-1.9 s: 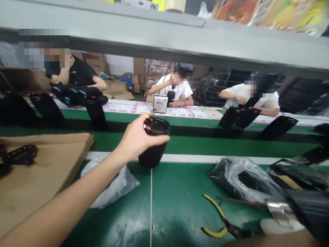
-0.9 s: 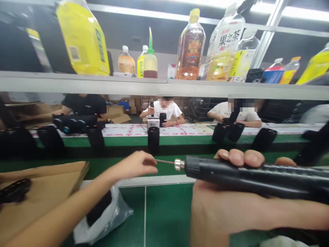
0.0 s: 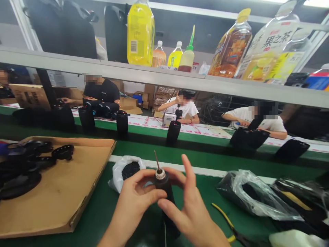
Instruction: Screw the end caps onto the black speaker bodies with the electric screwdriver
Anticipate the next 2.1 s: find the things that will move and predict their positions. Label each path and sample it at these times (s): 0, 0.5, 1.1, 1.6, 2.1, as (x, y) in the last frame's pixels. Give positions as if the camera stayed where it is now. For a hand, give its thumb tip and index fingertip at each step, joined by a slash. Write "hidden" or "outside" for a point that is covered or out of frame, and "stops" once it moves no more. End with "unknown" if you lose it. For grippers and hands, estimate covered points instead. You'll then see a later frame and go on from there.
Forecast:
black electric screwdriver: (168, 202) (174, 195) (171, 190) (162, 188) (173, 179)
silver screwdriver collar nut: (160, 174) (166, 180) (163, 165) (140, 147) (149, 131)
long screwdriver bit: (157, 161) (160, 168) (160, 158) (141, 149) (150, 138)
left hand: (167, 189)/(160, 174) (171, 191)/(165, 171) (163, 167)/(166, 164) (141, 145)/(137, 142) (157, 132)/(155, 128)
right hand: (168, 204)/(186, 160) (164, 201)/(171, 178) (162, 196)/(167, 173) (154, 195)/(158, 178) (166, 174)/(170, 164)

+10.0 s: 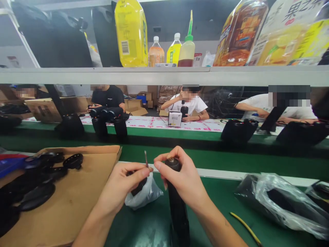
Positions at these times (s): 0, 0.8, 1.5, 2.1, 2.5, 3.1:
black electric screwdriver: (177, 202) (145, 192) (143, 194) (144, 194) (141, 195) (149, 214)
silver screwdriver collar nut: hidden hidden (116, 186) (110, 181) (107, 179) (114, 182)
thin screwdriver bit: (147, 160) (135, 170) (132, 176) (132, 178) (131, 179) (134, 180)
left hand: (152, 168)/(154, 176) (141, 179)/(142, 188) (141, 189)/(137, 190) (134, 177)/(135, 180) (131, 180)/(130, 180) (139, 185)/(135, 186)
right hand: (156, 162)/(167, 162) (129, 192)/(138, 184) (126, 194)/(137, 186) (125, 200)/(140, 188) (121, 203)/(137, 189) (120, 210)/(139, 192)

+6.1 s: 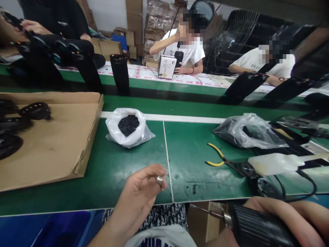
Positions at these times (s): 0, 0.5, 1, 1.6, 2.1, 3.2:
black electric screwdriver: hidden hidden (244, 213) (243, 204) (246, 206) outside
silver screwdriver collar nut: (159, 180) (174, 199) (173, 196) (174, 190) (175, 190) (203, 113)
thin screwdriver bit: hidden hidden (159, 192) (162, 189) (162, 190) (187, 119)
left hand: (162, 182)/(162, 173) (177, 208)/(176, 192) (178, 202)/(176, 189) (178, 195)/(175, 184) (178, 198)/(177, 188) (137, 124)/(134, 123)

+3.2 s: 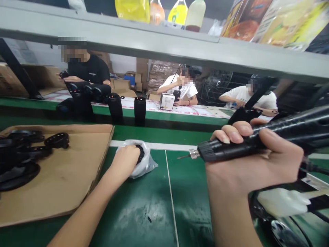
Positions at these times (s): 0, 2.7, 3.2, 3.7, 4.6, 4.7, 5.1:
black electric screwdriver: (267, 137) hidden (246, 134) (246, 139) (242, 142) (242, 142) (240, 140)
silver screwdriver collar nut: (194, 154) hidden (192, 144) stops
thin screwdriver bit: (184, 158) hidden (182, 148) (182, 150) (182, 148) stops
small black screw: hidden (115, 207) (139, 185) (175, 153) (177, 149) (177, 149) (175, 153)
left hand: (143, 154)/(140, 153) (112, 211)/(114, 207) (137, 188)/(137, 190) (176, 157)/(178, 148) (173, 162)/(177, 144) (176, 161)/(175, 142) (175, 155)/(179, 155)

